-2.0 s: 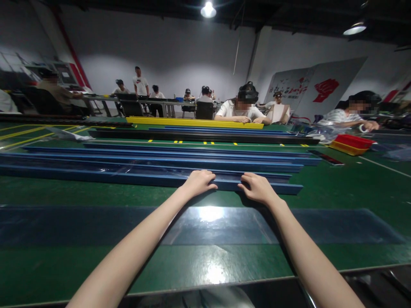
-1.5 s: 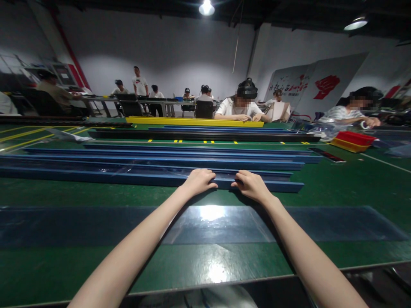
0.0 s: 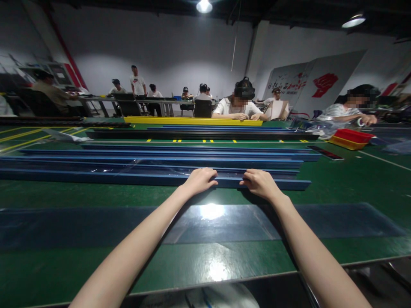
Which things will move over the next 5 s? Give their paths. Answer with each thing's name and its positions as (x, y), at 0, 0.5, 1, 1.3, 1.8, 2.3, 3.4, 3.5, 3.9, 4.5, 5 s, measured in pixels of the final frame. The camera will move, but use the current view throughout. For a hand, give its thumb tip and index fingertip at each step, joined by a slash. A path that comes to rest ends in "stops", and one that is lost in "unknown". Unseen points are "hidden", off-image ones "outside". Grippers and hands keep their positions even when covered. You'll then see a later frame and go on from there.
long blue plastic channel with clear film lining: (136, 176) (136, 177) (136, 177) (136, 177) (136, 177) (137, 177) (138, 177) (138, 177) (144, 177) (147, 177) (147, 178)
right hand: (242, 180)/(246, 183) (242, 181)/(246, 184) (241, 181)/(246, 184) (241, 182)/(246, 183) (241, 182)/(245, 183) (232, 182)/(237, 182) (231, 182)/(236, 181) (231, 181)/(236, 181) (237, 182)/(242, 183) (239, 183)/(243, 182) (235, 184)/(239, 183)

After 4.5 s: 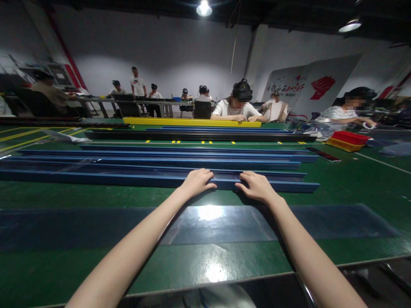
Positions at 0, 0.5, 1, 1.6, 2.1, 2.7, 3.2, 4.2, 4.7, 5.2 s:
right hand: (236, 184)/(241, 183) (233, 185)/(237, 184) (235, 184)/(235, 180) stops

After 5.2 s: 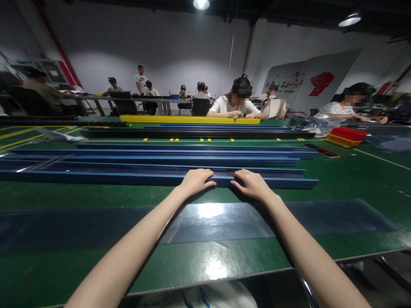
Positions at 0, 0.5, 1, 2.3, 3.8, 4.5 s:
long blue plastic channel with clear film lining: (144, 177) (145, 177) (145, 177) (157, 177) (170, 177) (169, 177)
right hand: (232, 181)/(233, 179) (228, 179)/(231, 181) (226, 181)/(229, 181) (238, 180)/(242, 181) (234, 179)/(238, 180) (232, 180)/(237, 180)

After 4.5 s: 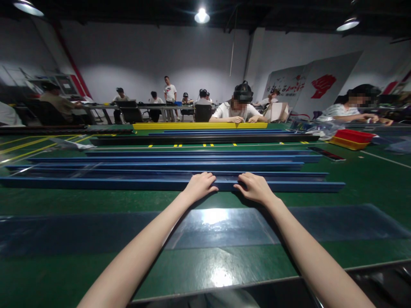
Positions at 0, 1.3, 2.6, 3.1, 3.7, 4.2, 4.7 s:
right hand: (235, 185)/(240, 185) (234, 187)/(234, 183) (234, 187)/(231, 181) (234, 186)/(232, 181) (229, 186)/(231, 185) (230, 185)/(233, 186) (235, 184)/(238, 185)

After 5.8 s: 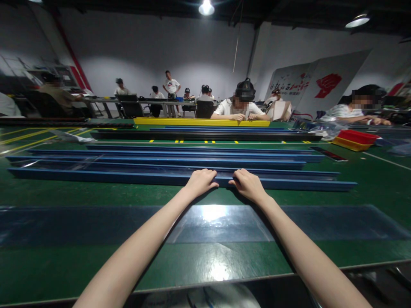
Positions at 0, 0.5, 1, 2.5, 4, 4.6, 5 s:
long blue plastic channel with clear film lining: (185, 177) (184, 178) (192, 178) (198, 178) stops
right hand: (230, 181)/(234, 181) (232, 180)/(235, 180) (241, 181)/(245, 182) (239, 182)/(243, 182) (234, 184)/(232, 177) stops

